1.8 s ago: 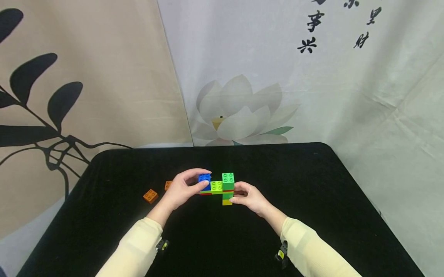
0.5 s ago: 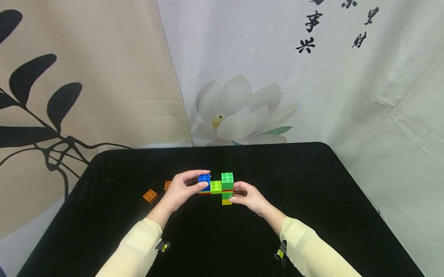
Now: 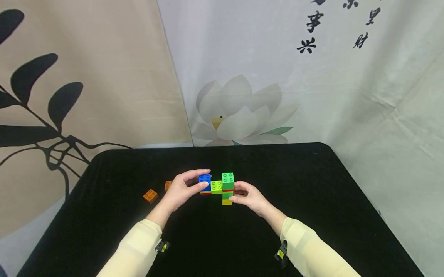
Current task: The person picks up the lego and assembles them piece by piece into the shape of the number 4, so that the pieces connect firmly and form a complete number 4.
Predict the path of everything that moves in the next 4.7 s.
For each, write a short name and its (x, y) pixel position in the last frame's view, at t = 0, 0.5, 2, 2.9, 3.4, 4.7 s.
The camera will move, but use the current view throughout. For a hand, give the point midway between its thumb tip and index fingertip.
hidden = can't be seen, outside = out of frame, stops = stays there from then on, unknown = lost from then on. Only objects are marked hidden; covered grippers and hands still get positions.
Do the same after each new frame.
orange square lego brick: (151, 196) (151, 196) (151, 196) (151, 196) (151, 197) (157, 186)
left hand: (203, 176) (186, 171) (148, 184) (148, 194) (147, 195) (152, 186)

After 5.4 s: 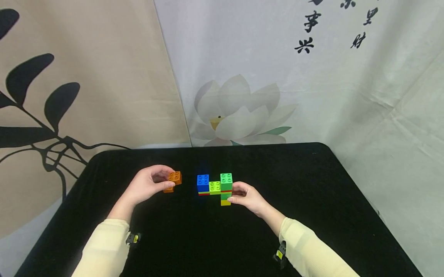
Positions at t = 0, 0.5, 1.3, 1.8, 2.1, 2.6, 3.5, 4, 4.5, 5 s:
orange square lego brick: (175, 178) (191, 170) (214, 169) (224, 172) (225, 173) stops
left hand: (169, 177) (186, 170) (210, 169) (219, 173) (221, 174) stops

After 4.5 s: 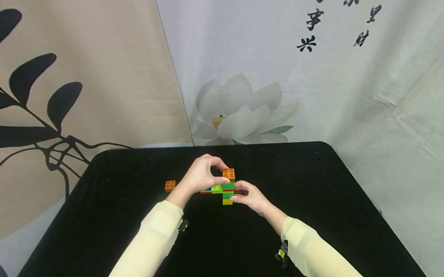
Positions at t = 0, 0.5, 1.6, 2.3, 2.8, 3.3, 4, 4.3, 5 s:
left hand: (224, 176) (224, 175) (182, 165) (169, 174) (168, 180) (168, 183) stops

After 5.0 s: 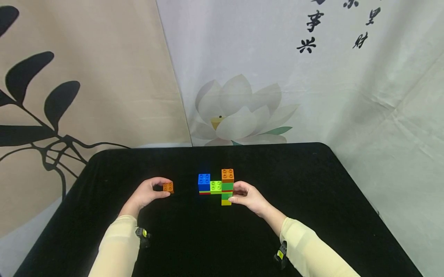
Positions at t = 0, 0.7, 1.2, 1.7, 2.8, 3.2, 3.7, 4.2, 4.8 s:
orange square lego brick: (168, 188) (167, 184) (180, 177) (194, 172) (204, 175) stops
left hand: (166, 186) (164, 183) (176, 176) (191, 170) (204, 175) stops

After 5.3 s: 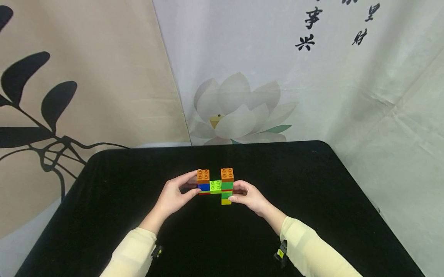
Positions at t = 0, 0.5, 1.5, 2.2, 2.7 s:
orange square lego brick: (227, 175) (227, 169) (232, 165) (232, 168) hidden
orange square lego brick: (203, 176) (204, 172) (211, 165) (213, 169) hidden
left hand: (196, 180) (197, 178) (204, 175) (206, 178) unknown
right hand: (225, 192) (226, 185) (232, 182) (233, 183) unknown

